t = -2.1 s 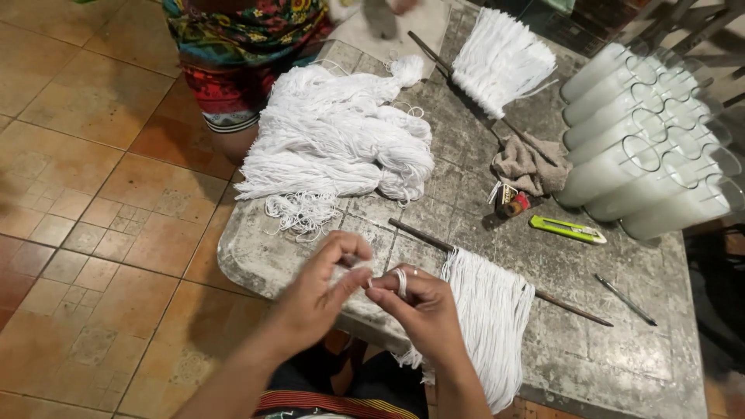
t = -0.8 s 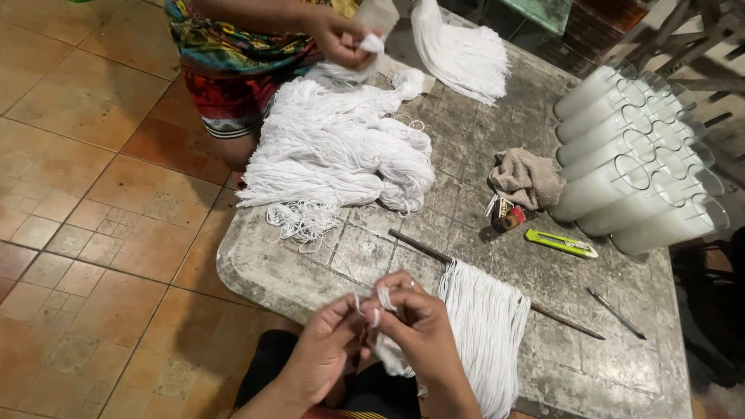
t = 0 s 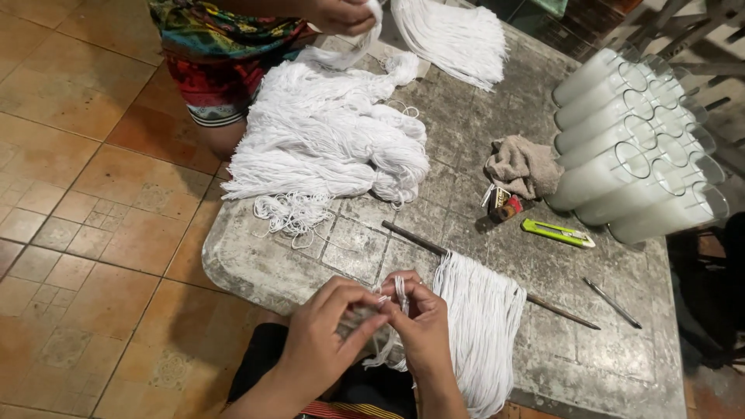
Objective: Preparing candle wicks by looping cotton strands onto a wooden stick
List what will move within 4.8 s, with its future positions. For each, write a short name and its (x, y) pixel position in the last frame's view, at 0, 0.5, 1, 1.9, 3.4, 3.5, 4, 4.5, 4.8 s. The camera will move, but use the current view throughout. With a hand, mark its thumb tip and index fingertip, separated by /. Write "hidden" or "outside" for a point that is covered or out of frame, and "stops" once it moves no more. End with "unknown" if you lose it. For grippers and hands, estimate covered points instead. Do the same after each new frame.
small bunch of white cotton wick strands: (397, 303) (393, 303) (396, 303) (391, 301) (376, 301) (374, 301) (375, 306) (384, 310) (381, 313)
left hand: (382, 318)/(374, 303) (368, 301)/(377, 293) (377, 313)/(373, 300) (373, 305)/(372, 299) (357, 297)/(359, 304) (351, 293)/(351, 294) (351, 290)/(344, 285) (349, 291)/(340, 278) (359, 304)/(355, 295)
right hand: (380, 304)/(382, 293) (385, 303)/(381, 302) (385, 300)/(381, 302) (384, 300)/(374, 301) (378, 302)/(379, 310) (375, 303)/(374, 313) (365, 315)/(364, 312) (371, 311)/(369, 313) (402, 291)/(374, 301)

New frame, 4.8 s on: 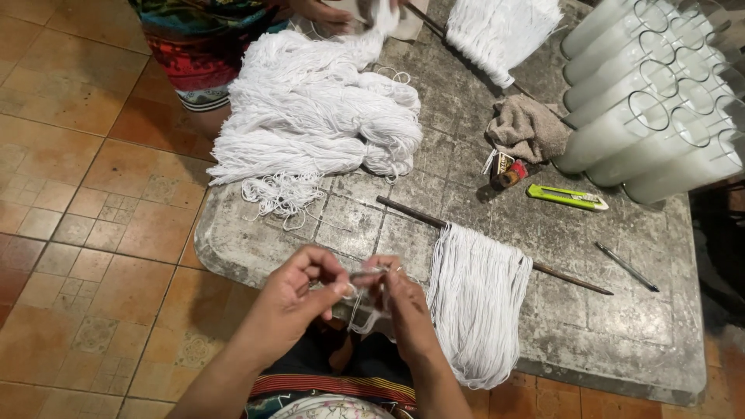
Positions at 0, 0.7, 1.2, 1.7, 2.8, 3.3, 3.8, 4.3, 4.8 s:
small bunch of white cotton wick strands: (367, 298) (375, 292) (387, 281) (371, 279) (383, 242) (610, 319) (435, 281) (377, 272) (366, 269)
left hand: (342, 290)/(338, 281) (352, 270)/(370, 263) (368, 291)/(381, 306) (353, 292)/(348, 316) (348, 247)/(354, 233) (317, 229)/(323, 227) (326, 254)/(342, 233) (294, 247)/(307, 237) (296, 246)/(308, 235)
right hand: (389, 274)/(361, 285) (406, 262)/(372, 256) (415, 255)/(369, 235) (391, 270)/(389, 287) (363, 231)/(364, 234) (609, 292)/(636, 287) (409, 265)/(409, 265) (326, 259)/(329, 252) (319, 262)/(324, 255)

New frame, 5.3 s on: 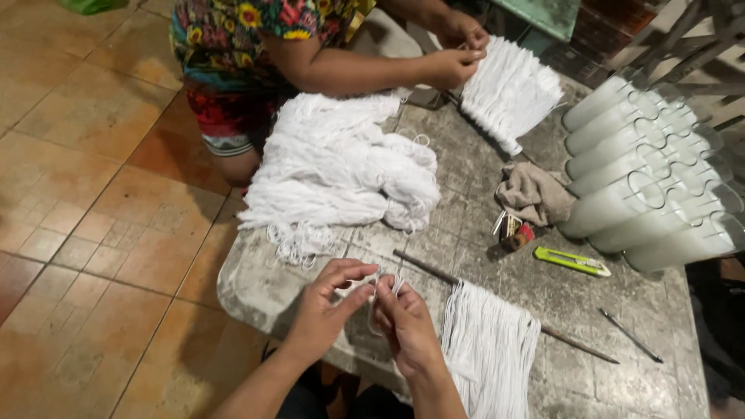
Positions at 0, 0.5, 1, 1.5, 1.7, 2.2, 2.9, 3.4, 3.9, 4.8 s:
small bunch of white cotton wick strands: (389, 291) (405, 225) (546, 48) outside outside outside outside (554, 8) (522, 125) (426, 222)
left hand: (368, 287)/(376, 272) (374, 212)/(387, 216) (274, 44)/(292, 61) outside outside outside outside outside outside (394, 259)/(393, 258)
right hand: (379, 286)/(383, 288) (370, 233)/(377, 240) (509, 75)/(530, 83) (518, 35)/(537, 37) (516, 33)/(537, 35) outside (499, 101)/(509, 112) (502, 112)/(514, 124) (484, 129)/(497, 114) (396, 214)/(392, 219)

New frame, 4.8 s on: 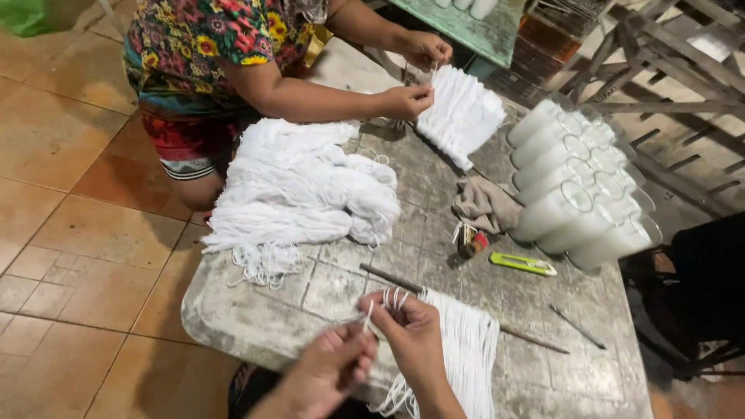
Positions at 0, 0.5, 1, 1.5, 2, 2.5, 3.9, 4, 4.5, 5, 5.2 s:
small bunch of white cotton wick strands: (388, 307) (391, 367) (387, 392) (383, 405) (368, 404) (371, 405) (327, 407) (326, 407) outside (317, 381) (330, 390)
left hand: (367, 339)/(366, 335) (368, 366)/(376, 357) (374, 395)/(370, 388) (369, 409)/(373, 396) (343, 393)/(348, 399) (348, 408)/(349, 417) (324, 396)/(323, 389) (324, 397)/(325, 393) (250, 337)/(251, 328) (279, 376)/(283, 369) (287, 369)/(291, 352)
right hand: (366, 308)/(362, 310) (376, 366)/(379, 360) (370, 385)/(375, 376) (373, 397)/(371, 391) (374, 395)/(367, 404) (369, 404)/(358, 393) (330, 385)/(317, 377) (330, 388)/(325, 385) (381, 373)/(396, 388) (288, 382)/(290, 357) (312, 372)/(307, 364)

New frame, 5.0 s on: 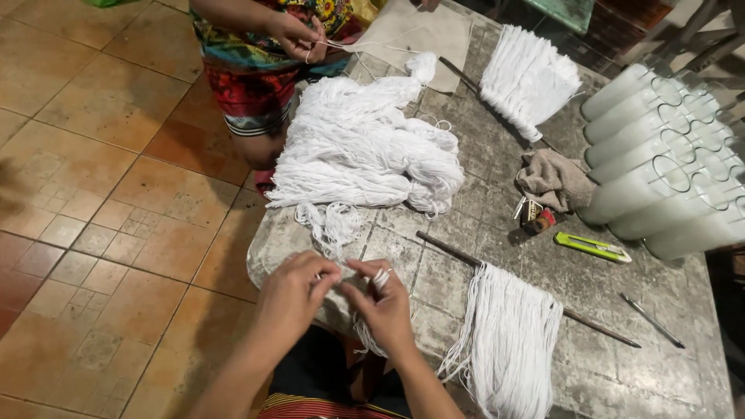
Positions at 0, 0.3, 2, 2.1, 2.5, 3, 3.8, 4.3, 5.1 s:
small bunch of white cotton wick strands: (372, 293) (386, 304) hidden (476, 339) (415, 287) (401, 280) (426, 312) (418, 313) (428, 313)
left hand: (333, 281)/(338, 275) (343, 274)/(348, 259) (351, 239)/(358, 227) (356, 243)/(361, 234) (363, 248)/(368, 249) (363, 249)/(369, 246) (407, 311)/(409, 305) (402, 302)/(400, 298) (408, 308)/(402, 286)
right hand: (342, 287)/(347, 264) (368, 283)/(364, 273) (614, 371)/(625, 383) (456, 313)/(451, 294) (369, 257)/(372, 253) (361, 269)/(364, 266) (405, 311)/(402, 311) (400, 318)/(398, 319) (398, 318)/(398, 308)

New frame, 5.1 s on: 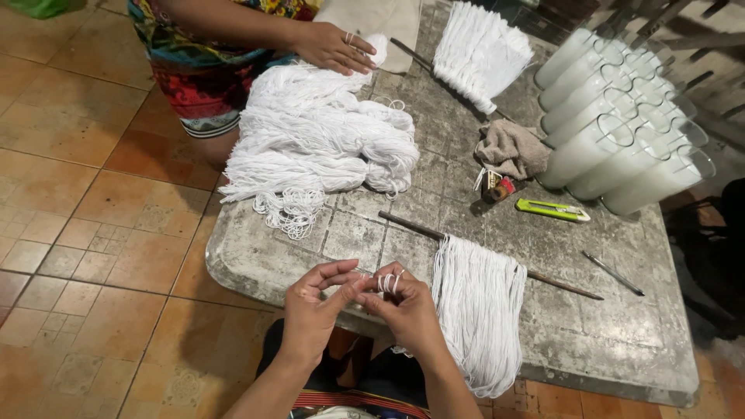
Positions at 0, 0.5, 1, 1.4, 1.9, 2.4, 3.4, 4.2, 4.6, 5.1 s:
small bunch of white cotton wick strands: (385, 286) (454, 256) (463, 254) (358, 280) (366, 293) (391, 303) (390, 297) (383, 298) (388, 300) (388, 293)
left hand: (363, 284)/(357, 263) (348, 285)/(362, 293) (289, 278)/(293, 274) (331, 289)/(332, 285) (343, 314)/(353, 317) (355, 302)/(361, 288) (366, 291)/(375, 284) (354, 280)/(354, 283) (354, 281)/(353, 284) (363, 289)/(359, 296)
right hand: (357, 296)/(357, 285) (429, 241)/(435, 249) (455, 243)/(458, 249) (337, 297)/(334, 282) (330, 289)/(327, 283) (378, 304)/(377, 294) (378, 293)/(381, 286) (381, 292)/(390, 307) (376, 292)/(373, 290) (364, 296)/(363, 291)

